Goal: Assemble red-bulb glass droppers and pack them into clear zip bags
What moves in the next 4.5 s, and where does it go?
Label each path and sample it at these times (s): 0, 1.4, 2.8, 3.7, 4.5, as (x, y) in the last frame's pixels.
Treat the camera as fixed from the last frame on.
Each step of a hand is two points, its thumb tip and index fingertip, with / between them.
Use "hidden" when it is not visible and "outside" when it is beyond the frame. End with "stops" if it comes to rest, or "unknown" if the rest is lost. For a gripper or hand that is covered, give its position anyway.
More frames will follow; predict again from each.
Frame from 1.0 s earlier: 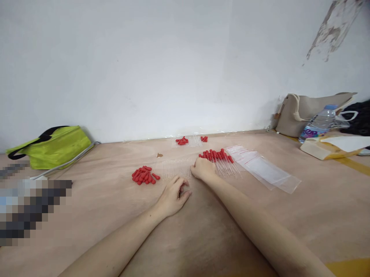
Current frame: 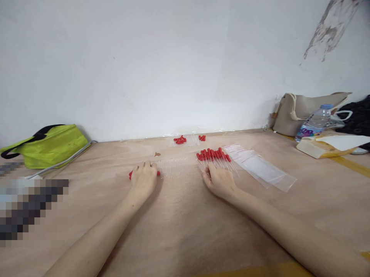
red rubber bulb: hidden (188, 188) (187, 186) (186, 190) (198, 161)
clear glass dropper tube: (203, 170) (198, 174) (196, 185) (196, 189) (206, 171)
left hand: (150, 172)/(152, 171) (184, 188)/(192, 187) (188, 188)/(191, 188) (190, 192)/(194, 190) (188, 191)/(189, 182)
right hand: (205, 172)/(207, 172) (206, 177)/(201, 176) (204, 184)/(197, 185) (200, 188)/(195, 190) (207, 172)/(203, 174)

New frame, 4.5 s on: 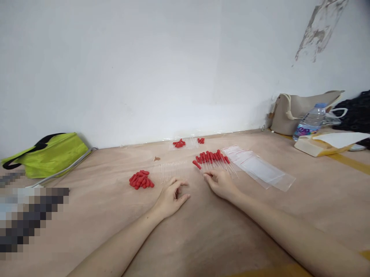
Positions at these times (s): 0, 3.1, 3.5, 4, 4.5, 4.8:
red rubber bulb: hidden (143, 171) (151, 158) (183, 184) (184, 186) (186, 190)
clear glass dropper tube: hidden (203, 177) (208, 175) (197, 180) (196, 185) (196, 189)
left hand: (188, 194)/(189, 185) (146, 169)/(144, 170) (149, 155)/(149, 160) (186, 186)/(185, 180) (187, 187)/(191, 188) (189, 192)/(192, 195)
right hand: (206, 174)/(203, 176) (207, 180)/(209, 182) (209, 176)/(210, 179) (205, 182)/(200, 182) (202, 185)/(198, 186) (203, 187)/(199, 189)

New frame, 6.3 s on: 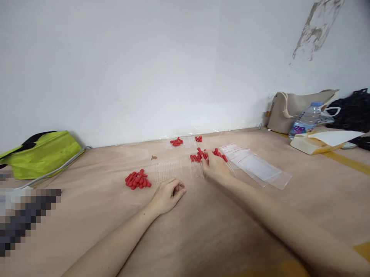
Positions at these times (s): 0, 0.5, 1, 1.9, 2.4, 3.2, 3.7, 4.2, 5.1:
red rubber bulb: hidden hidden hidden hidden (140, 173) (184, 183) (183, 183) (184, 187) (184, 195)
clear glass dropper tube: hidden hidden hidden (202, 177) (202, 177) (200, 177) (194, 181) (194, 186) (196, 193)
left hand: (184, 190)/(185, 189) (184, 191)/(184, 189) (185, 190)/(185, 190) (140, 165)/(134, 170) (143, 170)/(137, 177) (184, 184)/(184, 182) (185, 185)/(187, 183) (187, 189)/(189, 191) (190, 197)/(192, 197)
right hand: (204, 160)/(204, 155) (197, 162)/(199, 156) (190, 167)/(193, 167) (208, 179)/(210, 182) (208, 180)/(209, 182) (209, 181)/(199, 178) (201, 184)/(195, 183) (201, 186)/(193, 186) (200, 192)/(194, 194)

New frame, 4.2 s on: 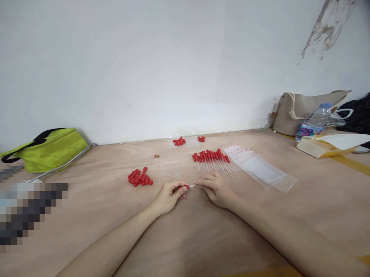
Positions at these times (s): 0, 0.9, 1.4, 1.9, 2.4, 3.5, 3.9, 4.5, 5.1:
red rubber bulb: (185, 186) (185, 193) (185, 188) (194, 168) (199, 155) hidden hidden hidden hidden
clear glass dropper tube: (195, 185) (197, 192) (196, 188) (204, 175) hidden hidden hidden hidden hidden
red rubber bulb: (145, 170) (145, 170) (145, 170) (145, 170) (145, 170) (144, 171) (155, 175) (178, 184) (180, 185)
clear glass dropper tube: hidden hidden hidden hidden hidden (196, 169) (195, 179) (192, 181) (192, 184)
left hand: (188, 188)/(190, 190) (191, 196)/(193, 196) (189, 193)/(192, 187) (184, 186)/(183, 178) (185, 190)/(186, 189) (146, 165)/(140, 168) unknown
right hand: (202, 185)/(194, 185) (201, 191)/(195, 193) (201, 189)/(194, 188) (206, 177)/(206, 179) (200, 161)/(202, 159) (197, 171)/(199, 173) (199, 181)/(199, 184) (200, 183)/(194, 182) (198, 186)/(193, 185)

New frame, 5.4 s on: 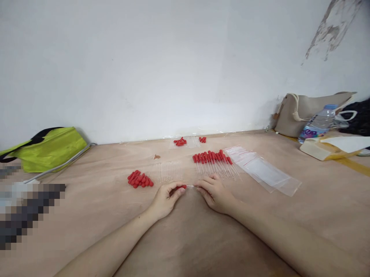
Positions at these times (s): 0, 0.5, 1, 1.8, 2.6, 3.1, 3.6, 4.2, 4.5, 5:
red rubber bulb: (182, 187) (183, 192) (182, 195) (192, 157) hidden hidden hidden hidden hidden hidden
clear glass dropper tube: (193, 186) (193, 189) (194, 194) hidden hidden hidden hidden hidden hidden hidden
red rubber bulb: hidden hidden hidden hidden hidden (130, 177) (136, 173) (171, 171) (182, 187) (184, 187)
clear glass dropper tube: hidden hidden hidden hidden hidden hidden (203, 176) (210, 174) (197, 181) (196, 184)
left hand: (185, 189)/(189, 187) (186, 193)/(190, 195) (187, 195)/(191, 195) (182, 194)/(184, 193) (169, 176)/(169, 177) (139, 170)/(134, 173) (146, 179)/(139, 179) (170, 175)/(167, 175) (185, 190)/(187, 184) (184, 190)/(188, 184)
right hand: (200, 188)/(194, 188) (204, 189)/(194, 191) (198, 193)/(192, 194) (194, 161)/(194, 159) (188, 165)/(190, 165) (183, 169)/(185, 170) (203, 175)/(206, 177) (212, 177)/(208, 173) (206, 185)/(198, 182) (205, 187)/(198, 185)

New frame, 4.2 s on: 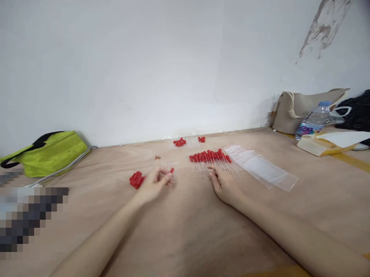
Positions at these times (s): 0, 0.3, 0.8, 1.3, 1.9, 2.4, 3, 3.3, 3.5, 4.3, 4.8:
red rubber bulb: (172, 171) (183, 187) (184, 186) (184, 187) (182, 189) (184, 184) (179, 187) (180, 185) (181, 185) (182, 187) (183, 191)
clear glass dropper tube: (210, 173) (198, 180) (196, 184) (195, 186) (194, 189) (194, 184) (193, 185) (194, 186) (193, 184) (194, 186) (195, 189)
left hand: (171, 175)/(168, 176) (186, 190)/(188, 183) (185, 190)/(188, 183) (187, 190)/(189, 184) (187, 191)/(188, 189) (184, 185)/(187, 184) (184, 191)/(185, 186) (185, 187)/(185, 184) (185, 186)/(187, 183) (186, 190)/(190, 187) (189, 194)/(190, 196)
right hand: (212, 176)/(208, 172) (206, 183)/(198, 181) (205, 185)/(199, 184) (204, 187)/(197, 186) (202, 191)/(193, 189) (203, 186)/(197, 185) (202, 188)/(196, 187) (202, 188)/(196, 187) (202, 187)/(196, 186) (200, 189)/(194, 187) (203, 190)/(200, 193)

